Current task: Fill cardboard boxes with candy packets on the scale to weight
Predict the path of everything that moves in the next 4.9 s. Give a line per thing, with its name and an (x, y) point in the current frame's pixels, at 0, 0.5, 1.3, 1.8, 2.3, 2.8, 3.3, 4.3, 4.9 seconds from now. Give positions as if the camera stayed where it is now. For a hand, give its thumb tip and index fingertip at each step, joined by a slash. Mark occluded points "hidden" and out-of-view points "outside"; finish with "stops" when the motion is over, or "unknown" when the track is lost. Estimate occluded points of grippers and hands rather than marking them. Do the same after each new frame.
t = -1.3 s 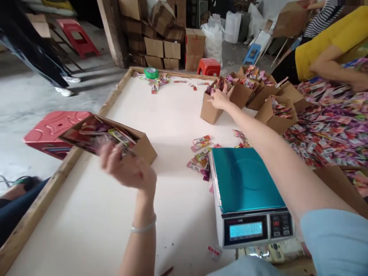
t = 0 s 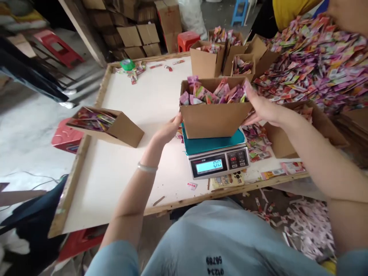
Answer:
few pink candy packets: hidden hidden hidden (212, 71) (294, 11) hidden hidden hidden hidden
few long candy packets: hidden hidden hidden hidden hidden (226, 100) (289, 13) hidden hidden
pink and green candy packets: hidden hidden hidden hidden hidden hidden hidden (229, 101) (251, 52)
left hand: (183, 109)/(191, 113) (175, 86)/(176, 80) (183, 89)/(180, 78) (184, 89)/(180, 77) (176, 82)/(176, 70) (184, 82)/(179, 68) (181, 84)/(178, 72) (168, 92)/(175, 86) (199, 86)/(190, 86)
right hand: (250, 78)/(236, 91) (240, 127)/(243, 121) (205, 98)/(206, 87) (200, 90)/(206, 89) outside (225, 95)/(218, 99) outside (231, 94)/(234, 92) (259, 42)/(275, 56)

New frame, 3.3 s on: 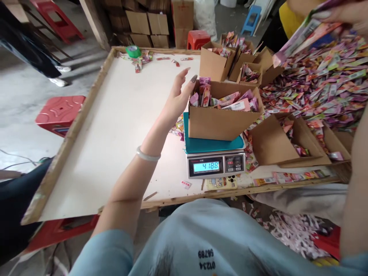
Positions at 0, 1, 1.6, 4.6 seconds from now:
open cardboard box of candy: (285, 141) (285, 141) (285, 141) (281, 110)
pink and green candy packets: hidden (237, 106) (267, 63) hidden
left hand: (194, 81)/(192, 69) (180, 87)/(186, 82) (210, 86)/(201, 85) (205, 110)/(210, 113)
right hand: (305, 19)/(309, 12) (241, 100)/(243, 98) (276, 55)/(288, 71) (277, 137)/(276, 139)

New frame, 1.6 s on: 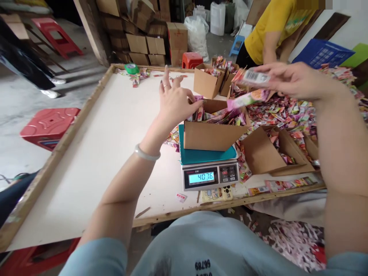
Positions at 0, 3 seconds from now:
open cardboard box of candy: (271, 151) (253, 127)
left hand: (204, 104)/(196, 102) (200, 124)/(205, 125)
right hand: (256, 81)/(267, 93) (265, 148)/(264, 149)

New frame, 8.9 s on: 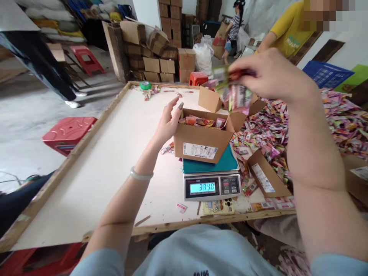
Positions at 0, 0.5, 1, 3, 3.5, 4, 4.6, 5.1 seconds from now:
labelled cardboard box of candy: (269, 175) (269, 175) (269, 175) (269, 175) (293, 175) (208, 135) stops
handful of mixed candy packets: (231, 88) (218, 120) (218, 120) hidden hidden hidden hidden hidden
candy packets with barcode: hidden (207, 111) (253, 71) hidden hidden hidden hidden hidden
left hand: (181, 105)/(181, 98) (186, 106)/(185, 99) (175, 101)/(176, 96) (214, 127)/(215, 124) unknown
right hand: (232, 84)/(216, 83) (207, 106)/(202, 107) (275, 54)/(267, 57) (281, 141)/(303, 134) (328, 178)/(317, 184) (222, 121)/(226, 123) (262, 132)/(260, 132) (236, 164)/(248, 154)

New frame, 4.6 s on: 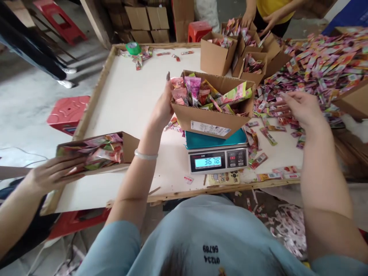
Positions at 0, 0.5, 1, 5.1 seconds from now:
labelled cardboard box of candy: (354, 98) (354, 98) (354, 98) (249, 112)
left hand: (168, 76)/(185, 85) (165, 75)/(183, 85) (163, 70)/(175, 68) (224, 86)/(240, 78)
right hand: (278, 97)/(276, 97) (241, 138)/(256, 126) (269, 114)/(267, 112) unknown

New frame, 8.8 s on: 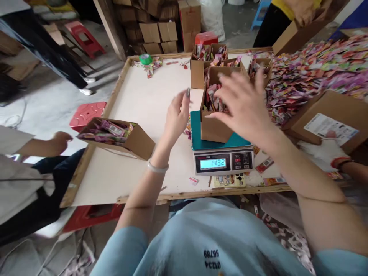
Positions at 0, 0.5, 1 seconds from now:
left hand: (187, 95)/(194, 100) (212, 104)/(199, 81) (207, 102)/(195, 78)
right hand: (211, 112)/(213, 99) (244, 125)/(248, 121) (264, 114)/(264, 110)

